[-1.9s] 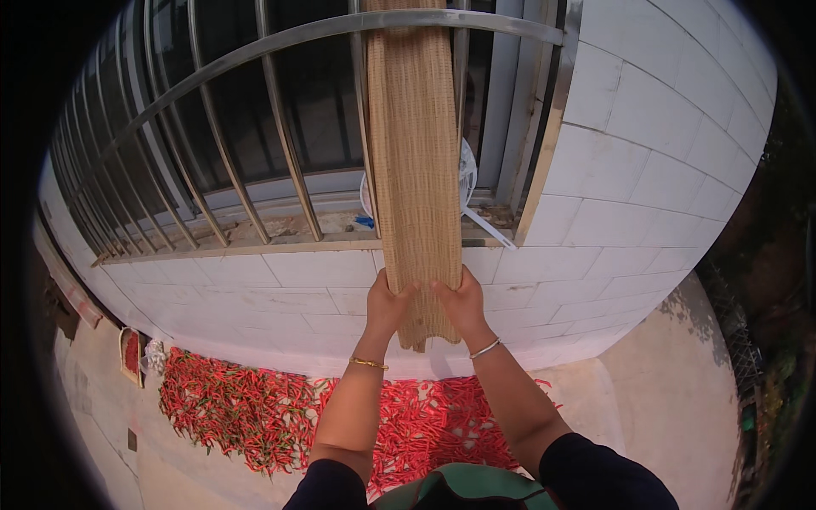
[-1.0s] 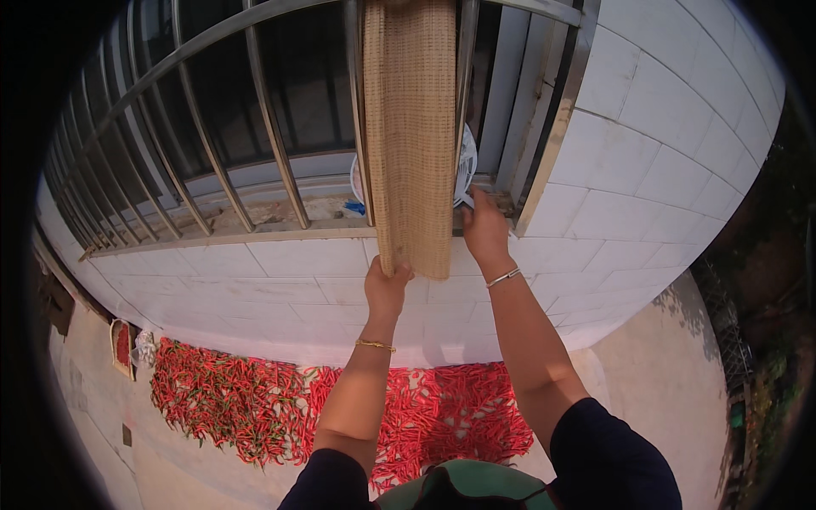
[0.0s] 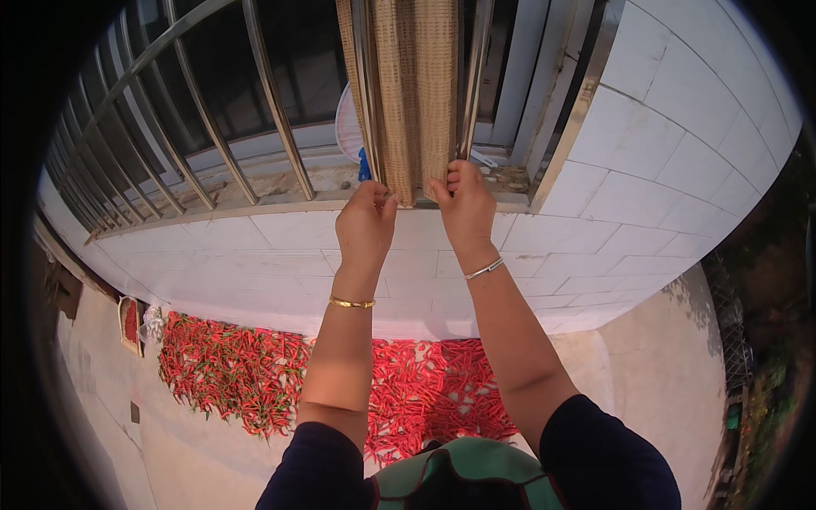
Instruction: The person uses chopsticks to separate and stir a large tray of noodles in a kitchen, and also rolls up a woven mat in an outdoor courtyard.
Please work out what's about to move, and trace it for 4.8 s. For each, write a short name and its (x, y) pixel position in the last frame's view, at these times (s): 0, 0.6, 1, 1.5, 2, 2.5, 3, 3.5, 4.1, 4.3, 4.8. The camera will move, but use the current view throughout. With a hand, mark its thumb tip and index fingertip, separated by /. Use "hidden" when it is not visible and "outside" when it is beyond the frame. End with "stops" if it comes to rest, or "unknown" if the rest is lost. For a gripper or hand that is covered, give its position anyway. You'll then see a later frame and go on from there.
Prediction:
rolled woven straw mat: (411, 89) (404, 42) (404, 42) (404, 42) (404, 42) hidden hidden hidden hidden hidden hidden
left hand: (395, 202)/(381, 193) (434, 302)/(424, 279) (431, 483)/(418, 473) outside unknown
right hand: (431, 187)/(450, 172) (500, 289)/(500, 276) (576, 380)/(568, 378) outside unknown

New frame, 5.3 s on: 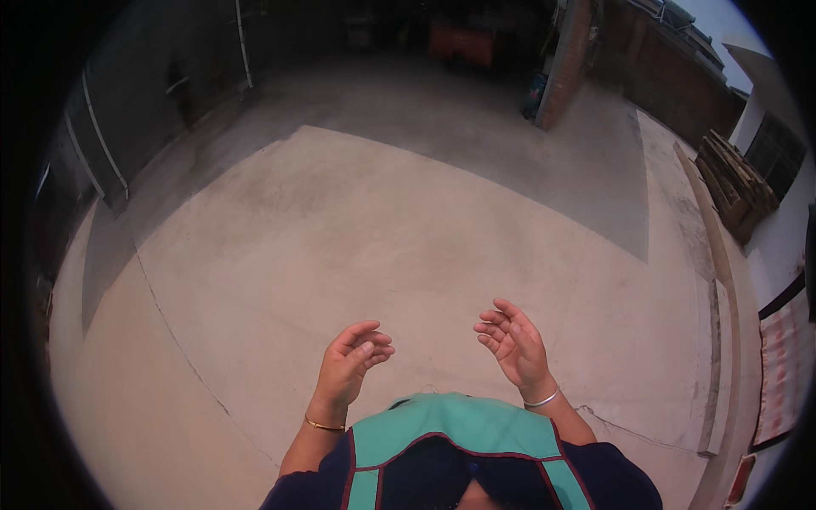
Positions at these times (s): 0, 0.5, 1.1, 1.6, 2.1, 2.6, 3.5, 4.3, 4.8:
left hand: (367, 348)/(373, 327) (303, 169)/(305, 165) (323, 89)/(325, 88) (321, 65)/(322, 65) (339, 52)/(340, 52) (338, 44)/(338, 44) (350, 33)/(351, 34) (349, 24)/(349, 24) (323, 31)/(322, 32)
right hand: (509, 330)/(493, 308) (399, 137)/(392, 136) (379, 70)/(375, 71) (367, 53)/(364, 55) (369, 42)/(367, 44) (366, 37)/(364, 37) (371, 27)/(370, 27) (366, 20)/(364, 21) (336, 24)/(334, 25)

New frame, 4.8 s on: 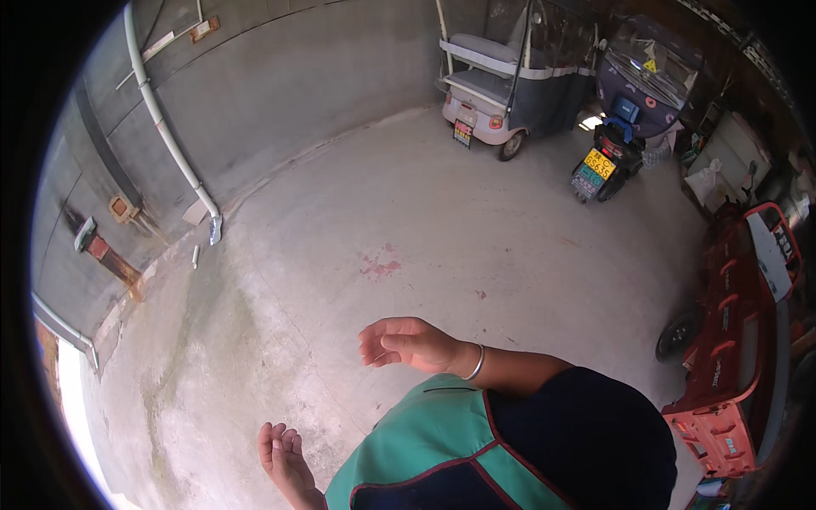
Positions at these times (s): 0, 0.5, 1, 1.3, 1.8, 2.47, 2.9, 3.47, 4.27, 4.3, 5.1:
left hand: (275, 439)/(267, 421) (184, 427)/(180, 418) (160, 480)/(161, 481) (108, 420)/(106, 417) (96, 435)/(97, 436) unknown
right hand: (385, 340)/(363, 339) (201, 306)/(201, 303) (115, 366)/(117, 374) (104, 367)/(106, 372) (77, 392)/(78, 398) (70, 372)/(72, 374) unknown

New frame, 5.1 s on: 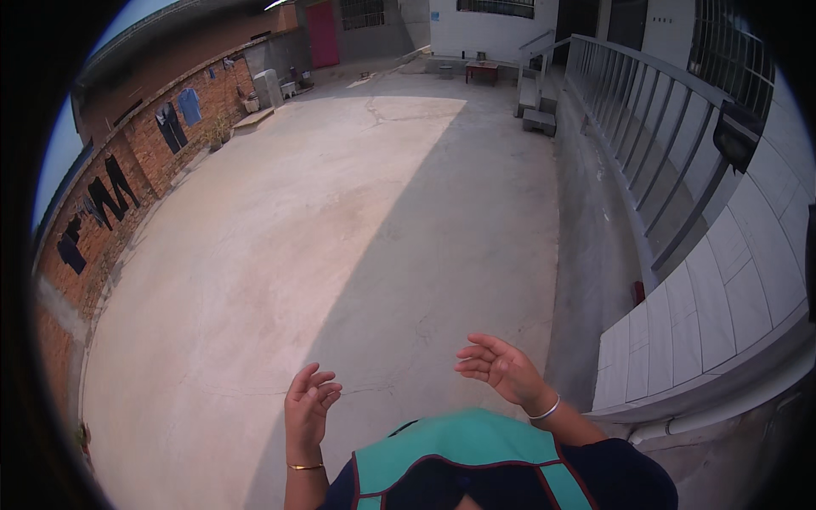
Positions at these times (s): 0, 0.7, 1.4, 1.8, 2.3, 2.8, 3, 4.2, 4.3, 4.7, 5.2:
left hand: (315, 388)/(316, 365) (345, 167)/(346, 166) (421, 89)/(425, 89) (422, 81)/(423, 83) unknown
right hand: (501, 358)/(473, 335) (441, 135)/(430, 137) (466, 93)/(464, 97) (462, 71)/(458, 74) (475, 68)/(474, 70) (471, 54)/(469, 56) (474, 54)/(474, 56) (503, 52)/(505, 54) (508, 53)/(509, 56) (525, 50)/(528, 53) (541, 49)/(542, 52)

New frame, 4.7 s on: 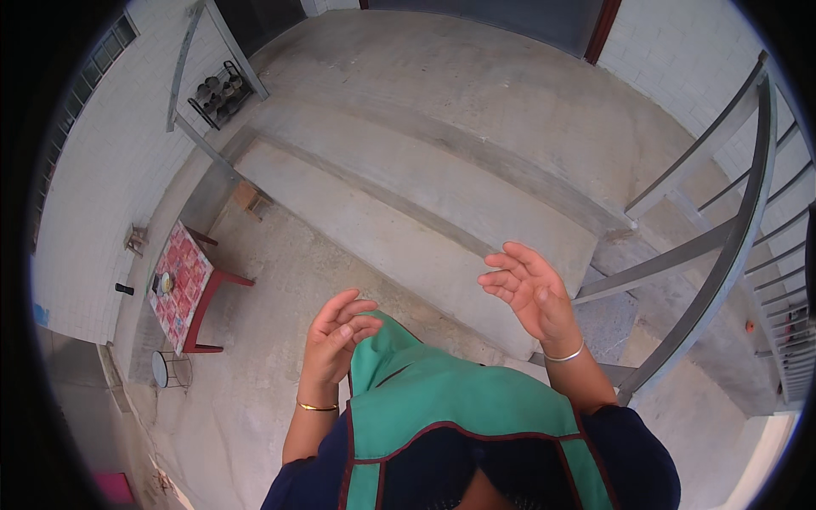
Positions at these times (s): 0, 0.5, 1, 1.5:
left hand: (348, 325)/(355, 289) (322, 114)/(334, 110) outside outside
right hand: (540, 285)/(504, 243) (440, 59)/(427, 67) outside outside

